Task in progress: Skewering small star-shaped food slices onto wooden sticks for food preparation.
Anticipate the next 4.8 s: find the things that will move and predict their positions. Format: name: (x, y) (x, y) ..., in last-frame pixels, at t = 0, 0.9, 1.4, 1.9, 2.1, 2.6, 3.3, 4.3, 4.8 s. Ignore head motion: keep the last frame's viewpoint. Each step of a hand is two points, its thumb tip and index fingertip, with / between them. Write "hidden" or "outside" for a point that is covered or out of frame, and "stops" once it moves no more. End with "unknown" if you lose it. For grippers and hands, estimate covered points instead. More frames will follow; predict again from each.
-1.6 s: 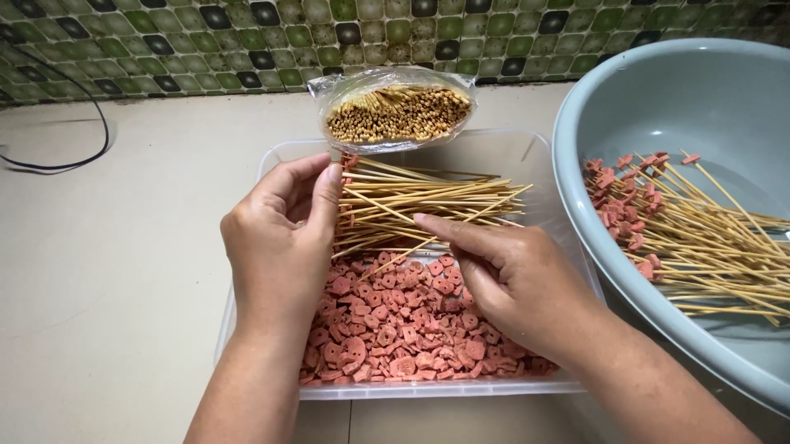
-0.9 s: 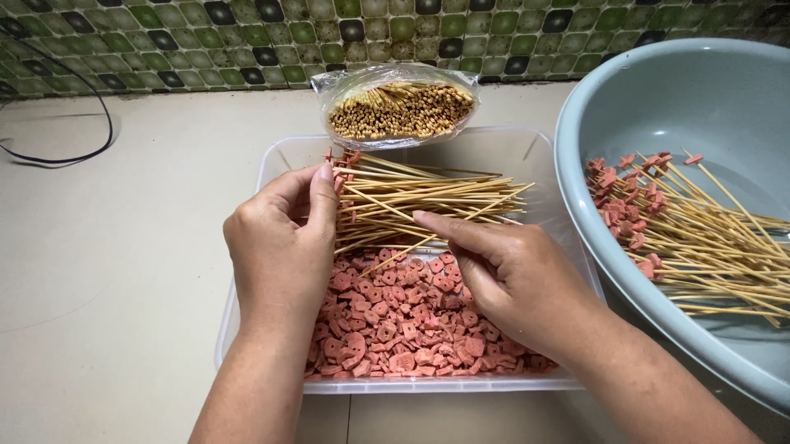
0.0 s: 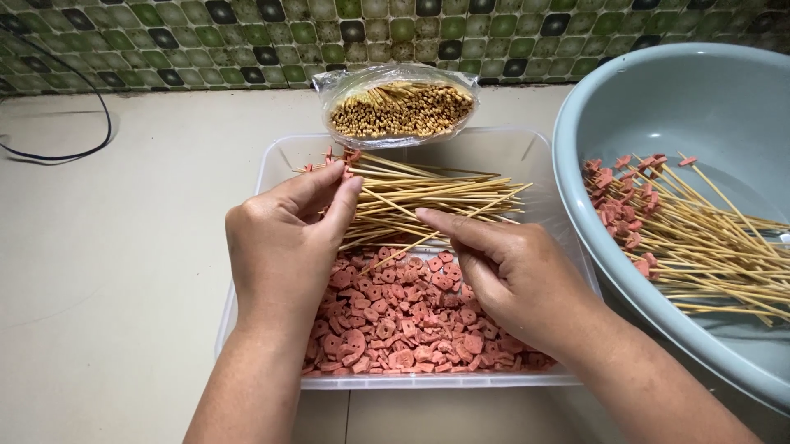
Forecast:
wooden skewer: (409, 213) (411, 217) (418, 223) (421, 176) (422, 173) hidden hidden hidden hidden
left hand: (357, 184)/(342, 165) (365, 189)/(354, 171) (408, 232)/(409, 215) (369, 175)/(379, 181) (376, 182)/(383, 179) (389, 176)/(379, 181) (388, 126)/(387, 129) (373, 115)/(379, 135) (400, 88)/(404, 99)
right hand: (465, 251)/(418, 211) (463, 256)/(416, 214) (461, 256)/(417, 217) (470, 233)/(445, 180) (468, 234)/(442, 185) (466, 242)/(435, 202) (465, 244)/(433, 217) (461, 245)/(430, 226) (471, 237)/(433, 213)

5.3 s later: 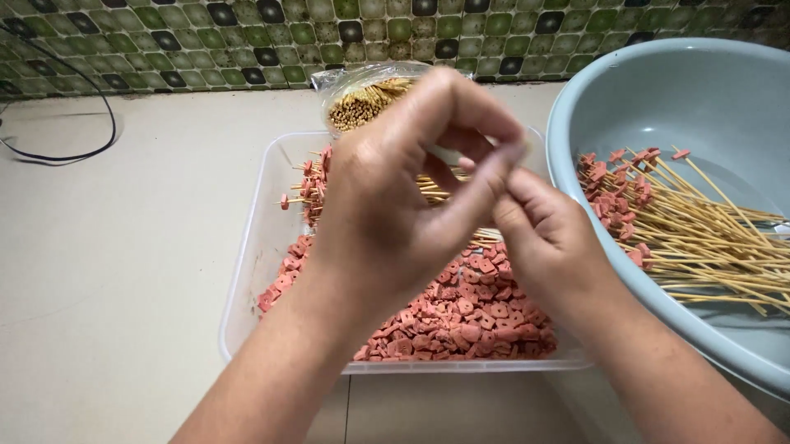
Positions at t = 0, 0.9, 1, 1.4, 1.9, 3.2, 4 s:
left hand: (512, 149)/(506, 149) (509, 326)/(508, 314) (508, 326)/(501, 306) (542, 342)/(531, 319) (532, 326)/(536, 312) (535, 326)/(525, 317) (492, 312)/(509, 309)
right hand: (487, 194)/(460, 162) (479, 203)/(454, 186) (479, 202)/(458, 186) (478, 199)/(454, 185) (475, 200)/(454, 185) (476, 199)/(455, 184) (476, 208)/(449, 193)

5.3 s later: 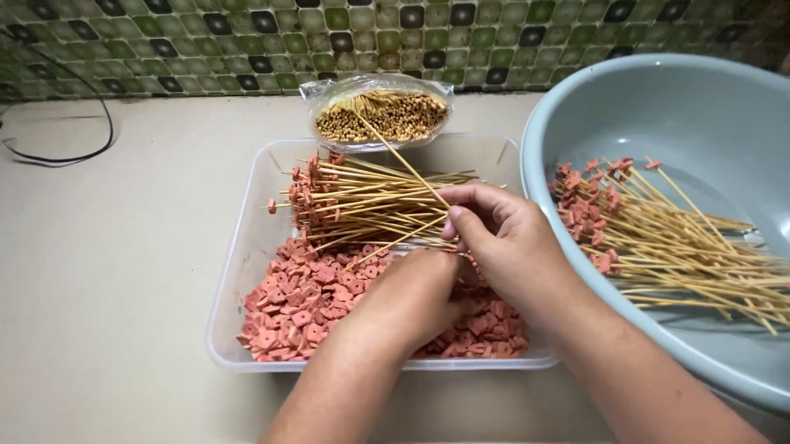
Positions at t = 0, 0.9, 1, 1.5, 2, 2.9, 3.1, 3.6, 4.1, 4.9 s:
wooden skewer: (420, 178) (414, 174) (413, 173) (416, 172) (419, 174) (391, 201) (389, 200) (389, 202) (389, 200) (395, 197)
pink star-shaped food slice: hidden hidden hidden hidden hidden (336, 162) (325, 157) (318, 155) (324, 151) (335, 153)
left hand: (464, 304)/(466, 285) (426, 292)/(455, 281) (427, 293)/(455, 286) (428, 286)/(456, 274) (479, 318)/(475, 296) (337, 166)/(332, 150) (320, 163)/(312, 149) (316, 158)/(296, 147) (325, 153)/(312, 142) (339, 165)/(331, 144)
right hand: (454, 208)/(435, 196) (448, 205)/(432, 194) (448, 205)/(432, 194) (450, 204)/(432, 190) (454, 204)/(434, 194) (434, 228)/(397, 198) stops

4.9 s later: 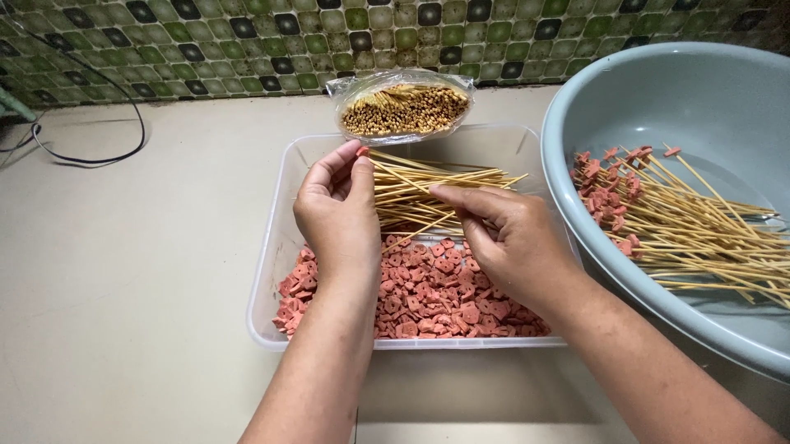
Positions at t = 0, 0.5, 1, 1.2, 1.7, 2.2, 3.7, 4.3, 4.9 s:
left hand: (367, 162)/(358, 142) (360, 169)/(359, 143) (361, 172)/(362, 142) (364, 173)/(363, 142) (364, 176)/(363, 144) (363, 174)/(362, 144) (400, 130)/(385, 136) (392, 103)/(388, 113) (408, 100)/(412, 119)

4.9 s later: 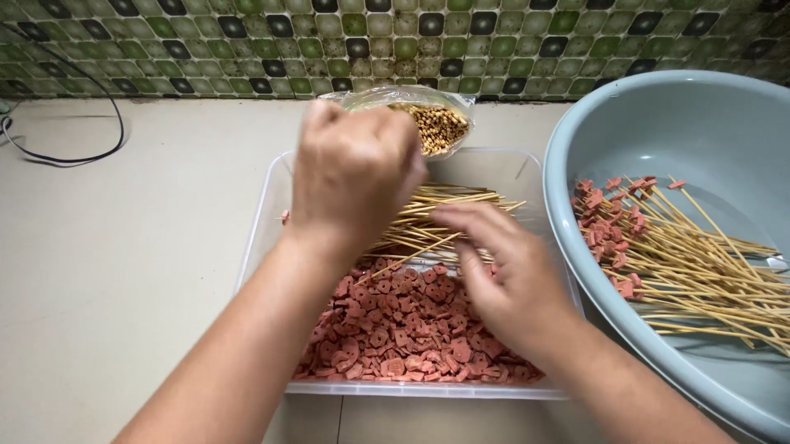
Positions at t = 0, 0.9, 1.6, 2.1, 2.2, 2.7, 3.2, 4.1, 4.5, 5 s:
wooden skewer: hidden (450, 177) (448, 182) (445, 183) (444, 179) (407, 218) (397, 225) (397, 231) stops
pink star-shaped food slice: hidden hidden hidden hidden hidden (353, 195) (328, 176) (316, 175) (333, 180) (333, 178)
left hand: (401, 129)/(404, 150) (487, 351)/(459, 325) (444, 337)/(462, 339) (439, 286)/(470, 271) (435, 255)/(444, 237) (363, 199)/(351, 176) (324, 182)/(321, 160) (319, 182)/(304, 161) (336, 187)/(327, 168) (338, 184)/(332, 174)
right hand: (469, 251)/(430, 219) (478, 228)/(451, 212) (479, 228)/(452, 214) (478, 228)/(451, 213) (477, 228)/(450, 213) (454, 263)/(419, 217) (456, 272)/(412, 224) (453, 272)/(410, 229) (459, 272)/(412, 230) (459, 269)/(414, 227)

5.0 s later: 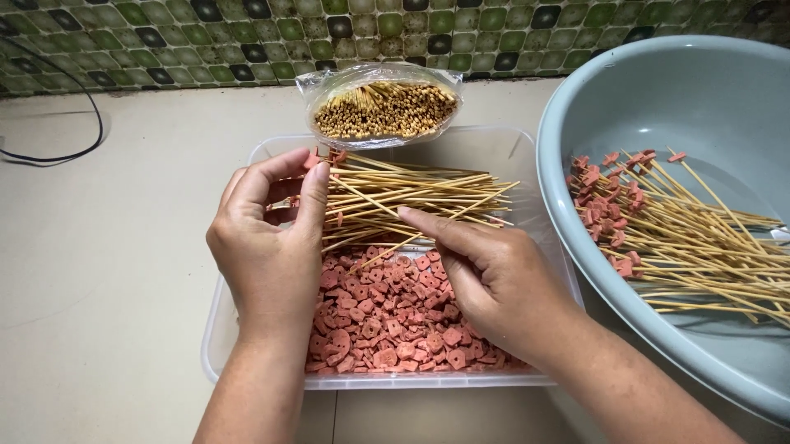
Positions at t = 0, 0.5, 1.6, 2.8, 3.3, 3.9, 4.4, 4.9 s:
wooden skewer: (390, 213) (396, 208) (385, 223) (405, 223) hidden hidden hidden hidden
pink star-shaped food slice: (312, 162) (335, 167) (319, 183) hidden hidden hidden hidden hidden
left hand: (318, 168)/(311, 158) (351, 178)/(329, 141) (316, 166)/(316, 152) (379, 215)/(375, 200) (379, 188)/(372, 189) (385, 117)/(371, 123) (379, 88)/(374, 116) (434, 97)/(435, 122)
right hand: (451, 252)/(401, 211) (448, 250)/(406, 205) (443, 259)/(392, 220) (444, 249)/(411, 216) (444, 241)/(444, 164) (449, 243)/(440, 171) (449, 247)/(436, 175) (467, 218)/(443, 175)

